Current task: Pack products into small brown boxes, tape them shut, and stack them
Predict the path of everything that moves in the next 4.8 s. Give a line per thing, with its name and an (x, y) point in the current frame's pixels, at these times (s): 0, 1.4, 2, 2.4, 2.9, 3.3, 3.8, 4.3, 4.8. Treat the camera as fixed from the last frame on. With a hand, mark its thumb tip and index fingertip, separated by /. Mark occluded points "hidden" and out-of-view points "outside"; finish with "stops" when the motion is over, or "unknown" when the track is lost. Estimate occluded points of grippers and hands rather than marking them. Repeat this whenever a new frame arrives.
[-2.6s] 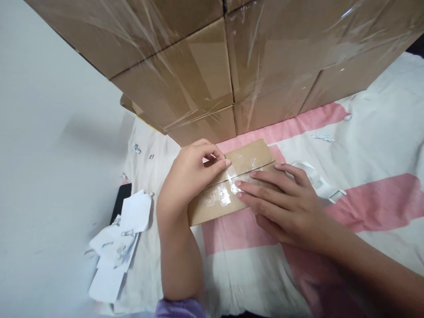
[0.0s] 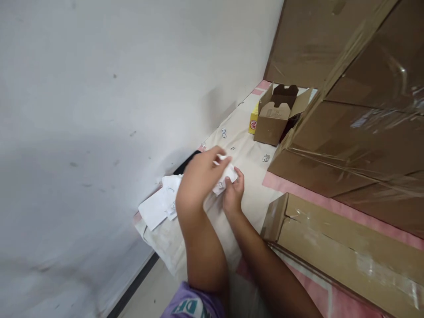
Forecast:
white label backing sheet: (225, 177) (241, 166) (230, 177) (235, 181) (233, 184) (235, 186) (237, 187) (236, 187) (230, 184)
left hand: (231, 160)/(230, 161) (234, 168)/(236, 169) (235, 162)/(237, 161) (237, 163)/(240, 160) (238, 170)/(239, 167) (240, 173)/(242, 172) (240, 173)/(242, 172) (239, 174)/(241, 172) (225, 171)/(221, 167)

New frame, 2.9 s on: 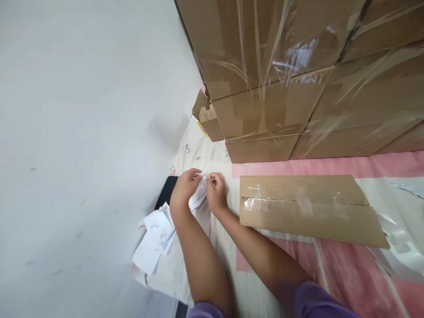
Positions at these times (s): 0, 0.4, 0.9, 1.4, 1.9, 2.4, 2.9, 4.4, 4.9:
left hand: (201, 178)/(203, 173) (204, 179)/(206, 178) (203, 180)/(203, 178) (203, 181)/(203, 178) (180, 189)/(176, 187) (187, 194)/(185, 191) (200, 198)/(202, 196) unknown

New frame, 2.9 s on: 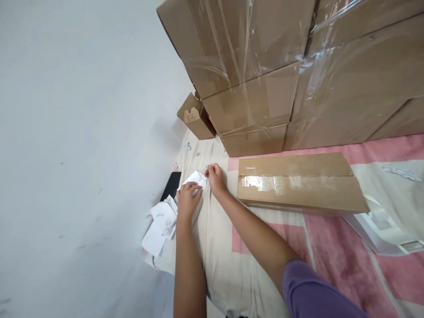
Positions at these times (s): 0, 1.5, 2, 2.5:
long taped brown box: (298, 184) (298, 184) (299, 196) (255, 181)
small white sticker: (207, 168) hidden hidden (400, 189)

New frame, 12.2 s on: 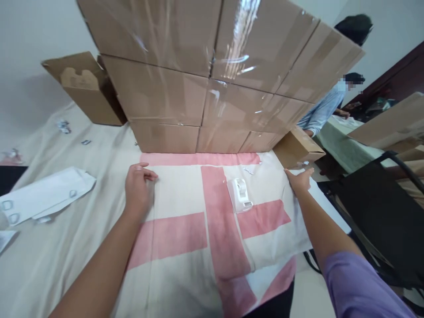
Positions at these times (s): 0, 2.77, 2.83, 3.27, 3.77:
small brown box with tabbed flaps: (89, 90) hidden hidden (238, 282) (239, 312)
yellow snack box: hidden hidden hidden (118, 146) (245, 265)
left hand: (141, 167)/(148, 167) (180, 196)/(184, 175) (188, 200)/(192, 184) unknown
right hand: (285, 170)/(308, 167) outside outside (281, 231)/(271, 206) (281, 254)/(269, 229)

